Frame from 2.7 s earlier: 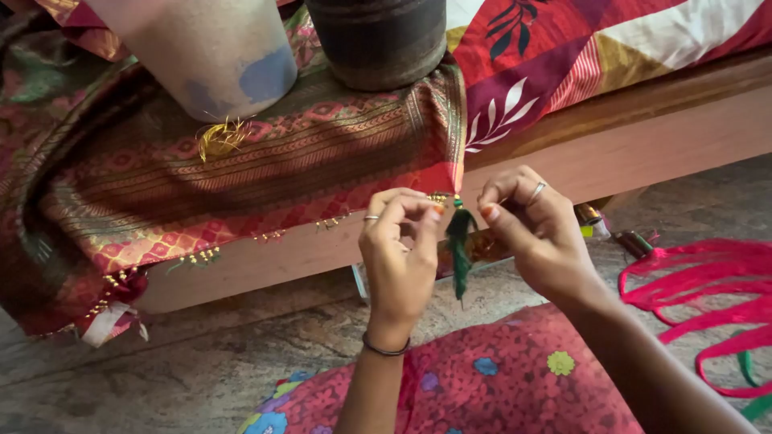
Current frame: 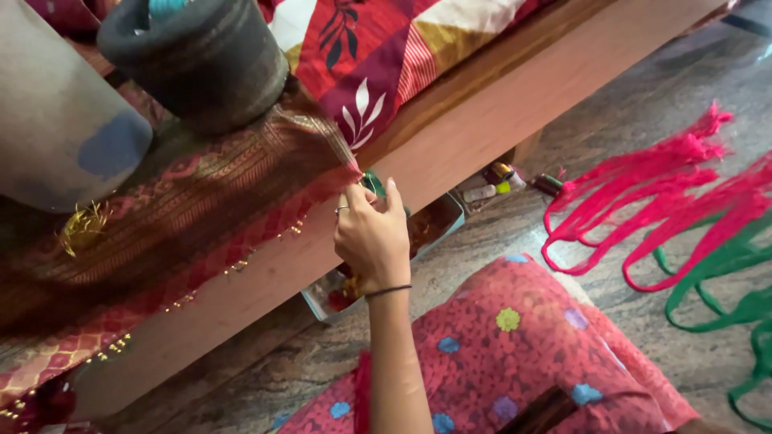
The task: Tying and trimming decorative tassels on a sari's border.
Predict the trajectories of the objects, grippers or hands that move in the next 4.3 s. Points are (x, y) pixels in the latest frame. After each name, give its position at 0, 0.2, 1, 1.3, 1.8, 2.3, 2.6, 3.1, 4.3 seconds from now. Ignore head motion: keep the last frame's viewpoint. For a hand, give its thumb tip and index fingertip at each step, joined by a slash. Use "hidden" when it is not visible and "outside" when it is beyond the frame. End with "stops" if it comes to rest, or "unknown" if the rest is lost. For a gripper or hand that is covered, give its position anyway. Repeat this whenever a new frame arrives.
large black-handled scissors: hidden (681, 402) (440, 116) (411, 119) (400, 127) (394, 124) (382, 118) (387, 130) (483, 262)
short green thread bundle: (374, 186) (369, 187) (396, 231) (384, 215) (395, 226) (387, 213) (391, 225) (397, 228) (389, 261)
left hand: (388, 182)/(371, 203) (381, 179)/(366, 200) (371, 221)/(378, 218) (374, 216)/(382, 217) (378, 209)/(385, 209) (374, 210)/(382, 209) (375, 211)/(384, 212) (379, 209)/(386, 203) (340, 228)/(354, 231)
right hand: outside (696, 418)/(677, 408) (422, 201)/(438, 189) (398, 201)/(413, 187) (394, 203)/(404, 184) (390, 196)/(391, 166) (385, 193)/(394, 177) (392, 212)/(403, 201) (528, 305)/(536, 296)

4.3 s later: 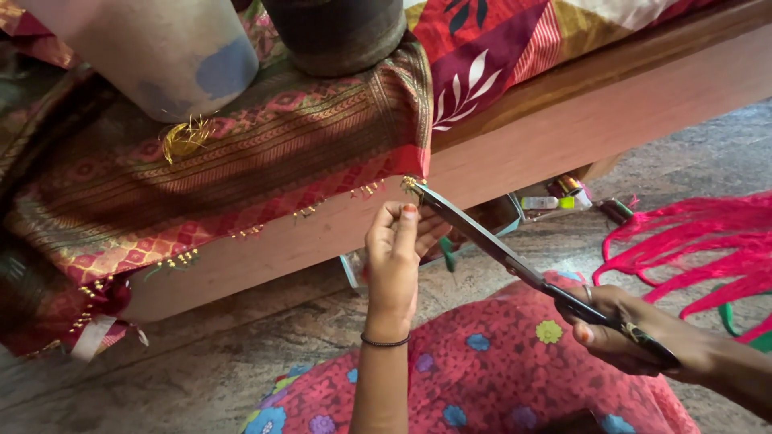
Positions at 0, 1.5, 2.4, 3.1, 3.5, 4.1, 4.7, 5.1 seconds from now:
large black-handled scissors: (537, 280) (560, 334) (587, 263) (600, 229) (587, 232) (560, 226) stops
short green thread bundle: (448, 251) (448, 251) (454, 186) (453, 212) (442, 232) (435, 239) (437, 241) (436, 254)
left hand: (408, 205)/(420, 212) (348, 265)/(346, 267) (444, 172)/(445, 162) (444, 179)/(459, 178) (433, 208)/(449, 209) (429, 218)/(448, 220) stops
right hand: (577, 334)/(584, 329) (591, 391)/(589, 376) (610, 329)/(629, 324) (625, 301)/(660, 283) (627, 298)/(637, 259) (604, 295)/(617, 247) (606, 308)/(616, 258) (602, 307)/(614, 247)

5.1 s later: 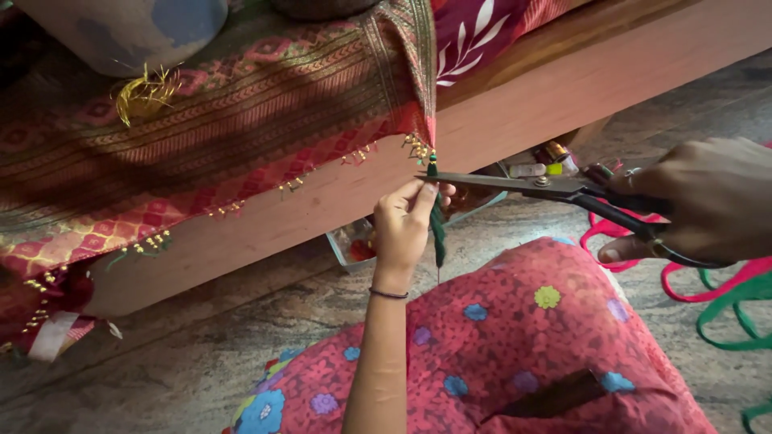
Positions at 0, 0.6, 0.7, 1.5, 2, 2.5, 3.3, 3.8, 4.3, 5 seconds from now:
large black-handled scissors: (560, 189) (569, 191) (568, 187) hidden hidden hidden hidden hidden outside outside
short green thread bundle: (437, 223) (443, 199) (443, 192) (447, 214) (428, 244) (489, 280) (520, 242) (606, 211) (546, 293) (551, 302)
dark brown comb: (552, 397) (552, 397) (552, 397) (552, 397) hidden hidden hidden (557, 414) (605, 303) (657, 242)
left hand: (432, 183)/(447, 188) (439, 181)/(448, 189) (439, 178)/(448, 183) (445, 182)/(464, 186) (403, 187)/(421, 184) (381, 194)/(378, 195) (554, 211)/(566, 200) (590, 235)/(595, 233) (545, 325)/(551, 321) (551, 330)/(556, 331)
right hand: (610, 261)/(616, 203) (608, 259)/(630, 220) (613, 256)/(639, 216) (592, 348)/(602, 324) (468, 288)/(481, 298) (568, 311)/(548, 286) (548, 389)/(532, 357) (600, 410)/(587, 406) (622, 341)/(608, 310) (664, 276)/(663, 268)

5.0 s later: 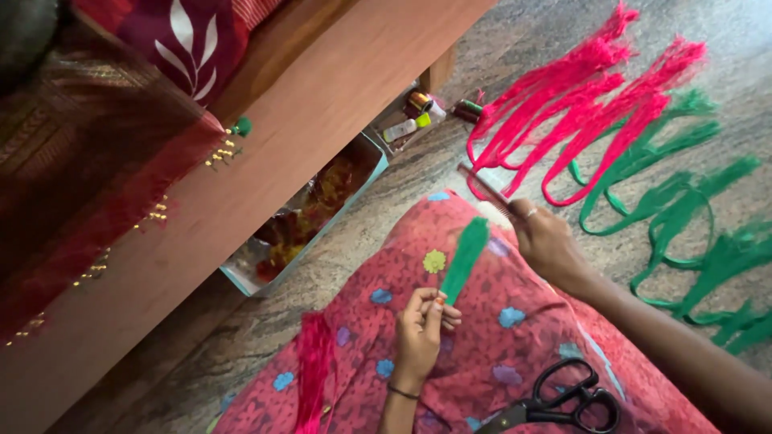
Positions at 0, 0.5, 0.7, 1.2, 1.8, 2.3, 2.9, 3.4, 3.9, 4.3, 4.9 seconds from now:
short green thread bundle: (464, 259) (455, 271) (454, 267) (460, 274) (429, 238) (408, 237) (331, 182) (343, 173) (351, 172) (347, 175) (366, 190)
dark brown comb: (489, 192) (477, 225) (453, 258) (504, 204) hidden hidden hidden hidden hidden hidden hidden
left hand: (439, 303)/(445, 301) (419, 314)/(425, 312) (415, 315)/(420, 313) (412, 318)/(417, 315) (367, 238)/(366, 232) (225, 168)/(228, 157) (219, 166)/(229, 154) (229, 158)/(247, 158) (245, 155)/(237, 155) (248, 173)/(237, 150) (245, 160)/(247, 152)
right hand: (512, 216)/(511, 208) (503, 239)/(499, 232) (491, 274)/(480, 255) (527, 233)/(519, 234) (390, 231)/(388, 222) (344, 219)/(349, 216) (247, 146)/(243, 151) (242, 152)/(244, 155) (241, 133)/(241, 125) (272, 126)/(265, 111) (302, 152)/(300, 149)

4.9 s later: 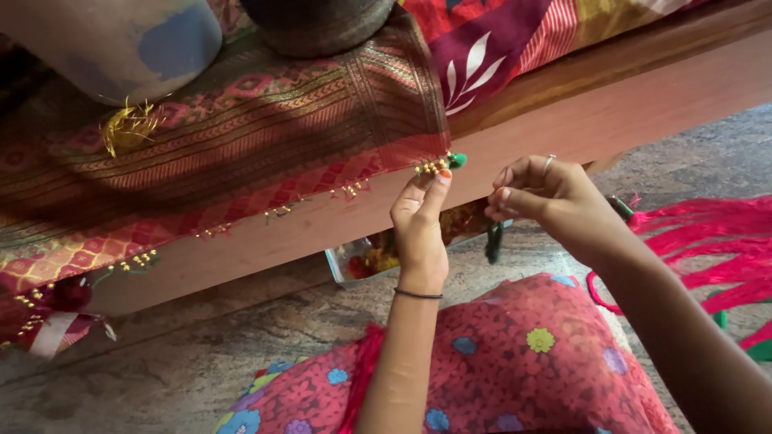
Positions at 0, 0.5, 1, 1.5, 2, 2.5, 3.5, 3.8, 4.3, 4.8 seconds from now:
short green thread bundle: (495, 239) (483, 253) (474, 238) (490, 237) (495, 231) hidden hidden (465, 231) stops
left hand: (443, 176)/(445, 168) (434, 186)/(437, 173) (441, 209)/(444, 201) (441, 205)/(435, 191) (426, 179)/(429, 173) (450, 206)/(452, 196) (445, 216)/(447, 195) (443, 218)/(446, 201) stops
right hand: (503, 195)/(498, 189) (477, 221)/(467, 217) (467, 207)/(463, 204) (471, 209)/(466, 204) (492, 211)/(488, 208) (473, 207)/(467, 206) (458, 203)/(454, 196) (453, 203)/(452, 199) (452, 202)/(447, 196) (451, 204)/(446, 196)

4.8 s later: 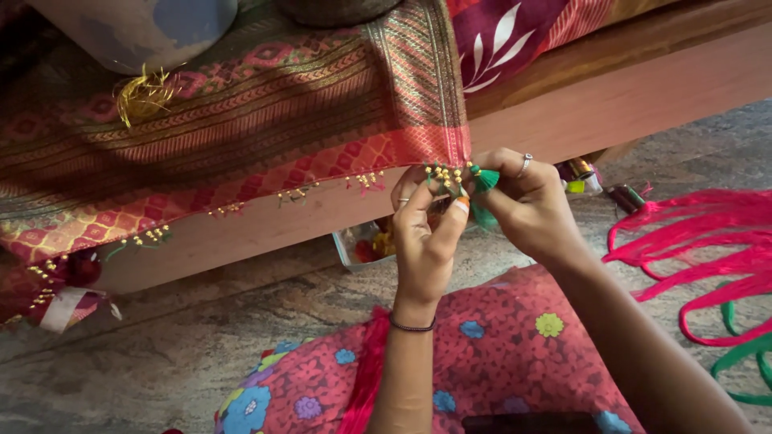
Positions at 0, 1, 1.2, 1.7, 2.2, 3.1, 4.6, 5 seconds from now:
short green thread bundle: (482, 215) (472, 220) (476, 221) (475, 216) (474, 237) hidden hidden hidden
left hand: (463, 200)/(468, 187) (449, 184)/(444, 178) (452, 185)/(452, 178) (453, 194)/(455, 183) (457, 197)/(459, 186) (458, 186)/(458, 183) (468, 169)/(488, 169) (466, 173)/(483, 172)
right hand: (472, 186)/(467, 178) (465, 181)/(468, 183) (463, 179)/(464, 182) (472, 188)/(501, 150) (477, 185)/(474, 175) (476, 180)/(476, 179) (497, 147)/(482, 141) (490, 148)/(474, 133)

